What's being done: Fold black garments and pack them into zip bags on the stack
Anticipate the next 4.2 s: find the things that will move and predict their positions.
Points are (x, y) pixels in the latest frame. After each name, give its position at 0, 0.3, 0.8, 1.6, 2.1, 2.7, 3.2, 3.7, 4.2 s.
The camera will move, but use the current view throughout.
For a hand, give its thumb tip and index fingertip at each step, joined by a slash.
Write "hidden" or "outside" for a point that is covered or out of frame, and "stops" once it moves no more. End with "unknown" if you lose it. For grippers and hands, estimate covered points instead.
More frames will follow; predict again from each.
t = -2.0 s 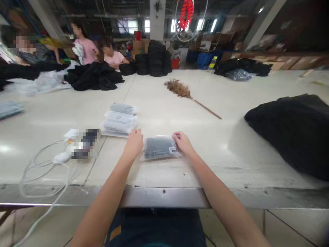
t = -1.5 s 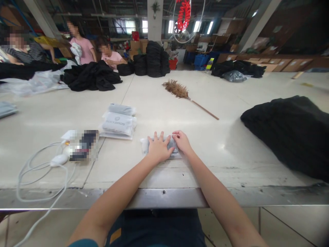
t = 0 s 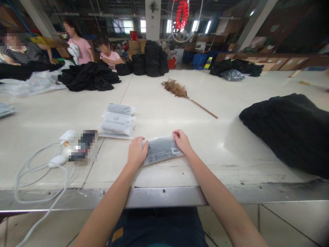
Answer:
frosted zip bag with black garment: (161, 150) (160, 151) (158, 152) (158, 148) (158, 146) (158, 145) (157, 146) (135, 149) (133, 154)
left hand: (148, 142)/(147, 141) (145, 142)/(145, 139) (142, 140)/(141, 138) (140, 136)/(140, 133) (168, 140)/(165, 131) (173, 145)/(172, 136) (142, 146)/(134, 137) (111, 155)/(116, 151) (133, 149)/(134, 140)
right hand: (174, 134)/(173, 134) (165, 140)/(163, 138) (149, 168)/(143, 152) (153, 165)/(147, 161) (176, 139)/(174, 133) (179, 138)/(178, 137) (168, 144)/(171, 148) (155, 151)/(150, 154) (135, 160)/(135, 145)

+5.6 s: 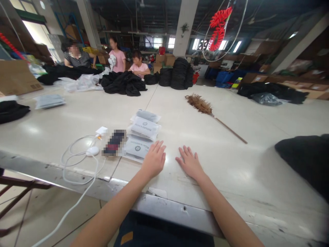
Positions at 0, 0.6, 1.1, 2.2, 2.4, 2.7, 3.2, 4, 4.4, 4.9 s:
frosted zip bag with logo: (144, 127) (144, 127) (144, 127) (187, 148) (193, 161) (185, 161) (182, 159) (187, 161) (186, 152) (186, 156)
left hand: (164, 154)/(167, 147) (178, 154)/(178, 147) (178, 150)/(181, 143) (174, 142)/(169, 134) (183, 151)/(180, 150) (172, 147)/(172, 149) (178, 149)/(178, 141) (188, 148)/(186, 150) (175, 146)/(174, 144) (183, 157)/(184, 151)
right hand: (178, 158)/(180, 148) (193, 153)/(197, 147) (189, 150)/(190, 146) (206, 140)/(205, 143) (207, 151)/(206, 152) (200, 157)/(200, 159) (200, 152)/(198, 155) (210, 152)/(207, 154) (211, 151)/(209, 151) (198, 157)/(196, 157)

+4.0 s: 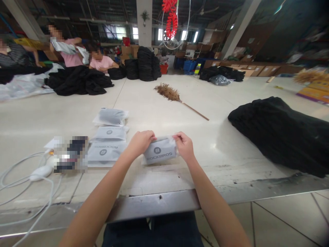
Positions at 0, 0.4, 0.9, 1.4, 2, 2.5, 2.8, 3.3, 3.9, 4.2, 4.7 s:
frosted zip bag with logo: (160, 150) (157, 142) (157, 146) (156, 145) (153, 145) (165, 142) (160, 147) (148, 141) (149, 142) (154, 144) (159, 154)
black garment: hidden (156, 139) (156, 146) (160, 147) (158, 145) (167, 141) (164, 146) (181, 132) (174, 135) stops
left hand: (155, 138)/(154, 140) (141, 139)/(141, 137) (152, 148)/(152, 142) (156, 155)/(154, 142) (157, 160)/(152, 139) (145, 143)/(146, 144) (150, 146)/(150, 151) (135, 137)/(133, 144) (141, 145)/(125, 135) (133, 137)/(120, 133) (143, 140)/(142, 143)
right hand: (174, 136)/(173, 138) (175, 135)/(175, 135) (164, 144)/(163, 145) (159, 152)/(158, 140) (157, 148)/(155, 142) (170, 139)/(169, 139) (166, 143)/(165, 146) (183, 132)/(181, 130) (172, 135)/(168, 133) (167, 140)/(168, 137) (170, 141)/(170, 141)

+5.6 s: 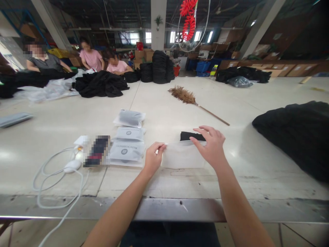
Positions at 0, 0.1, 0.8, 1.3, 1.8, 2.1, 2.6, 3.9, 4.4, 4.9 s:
frosted zip bag with logo: (182, 155) (183, 156) (180, 165) (174, 161) (137, 136) (129, 137) stops
black garment: (193, 137) (193, 137) (193, 137) (193, 137) (193, 137) (193, 137) (191, 145) (185, 148) (183, 147) (187, 171)
left hand: (165, 146)/(167, 147) (166, 147)/(168, 148) (161, 144)/(163, 147) (154, 138)/(154, 141) (127, 126)/(124, 117) (138, 137)/(135, 130) (177, 144)/(173, 134) (160, 144)/(165, 142) (171, 154)/(174, 152) (165, 140)/(165, 142)
right hand: (191, 137)/(193, 131) (184, 140)/(184, 136) (192, 149)/(192, 153) (196, 154)/(195, 155) (147, 134)/(151, 136) (151, 135)/(151, 133) (200, 140)/(199, 139) (232, 139)/(233, 138) (195, 152)/(197, 149) (200, 143)/(201, 148)

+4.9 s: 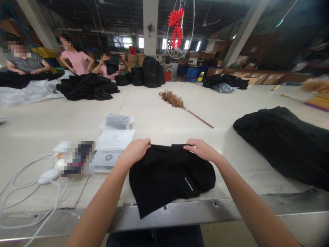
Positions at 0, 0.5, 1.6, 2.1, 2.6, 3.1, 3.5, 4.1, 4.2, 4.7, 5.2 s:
black garment: (171, 175) (168, 159) (171, 167) (168, 167) (170, 167) (169, 166) (169, 166) (169, 164) (169, 164) (169, 163) (172, 163)
left hand: (150, 144)/(150, 146) (168, 172)/(167, 159) (167, 165)/(163, 153) (166, 169)/(157, 152) (164, 139)/(163, 136) (169, 141)/(163, 131) (166, 135)/(162, 129) (171, 150)/(171, 142) (171, 151)/(170, 141) (161, 187)/(162, 178) (180, 179)/(178, 182)
right hand: (183, 146)/(185, 151) (180, 153)/(178, 148) (192, 149)/(192, 150) (173, 145)/(173, 141) (174, 148)/(174, 142) (164, 158)/(163, 154) (163, 158)/(163, 155) (178, 150)/(175, 144) (178, 151)/(175, 144) (189, 174)/(186, 166) (192, 169)/(192, 170)

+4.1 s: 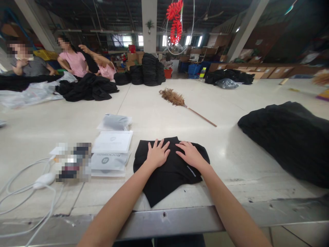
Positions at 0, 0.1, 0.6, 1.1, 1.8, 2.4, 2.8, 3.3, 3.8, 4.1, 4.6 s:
black garment: (168, 167) (168, 166) (168, 165) (171, 165) (171, 167) (175, 168) (169, 182) (170, 180) (172, 169) (172, 163) (173, 166)
left hand: (170, 151)/(171, 143) (170, 152)/(170, 142) (159, 192)/(161, 183) (180, 184)/(178, 186) (177, 193)/(180, 189) (148, 203)/(155, 202) (145, 168)/(148, 165) (147, 177)/(152, 166) (167, 177)/(164, 161) (164, 157)/(163, 156) (166, 164)/(163, 154)
right hand: (178, 151)/(175, 145) (178, 152)/(175, 145) (190, 177)/(186, 168) (193, 171)/(194, 173) (195, 182)/(193, 174) (203, 179)/(196, 177) (194, 160)/(190, 162) (178, 153)/(177, 152) (190, 164)/(188, 154) (199, 163)/(199, 161) (203, 163)/(203, 163)

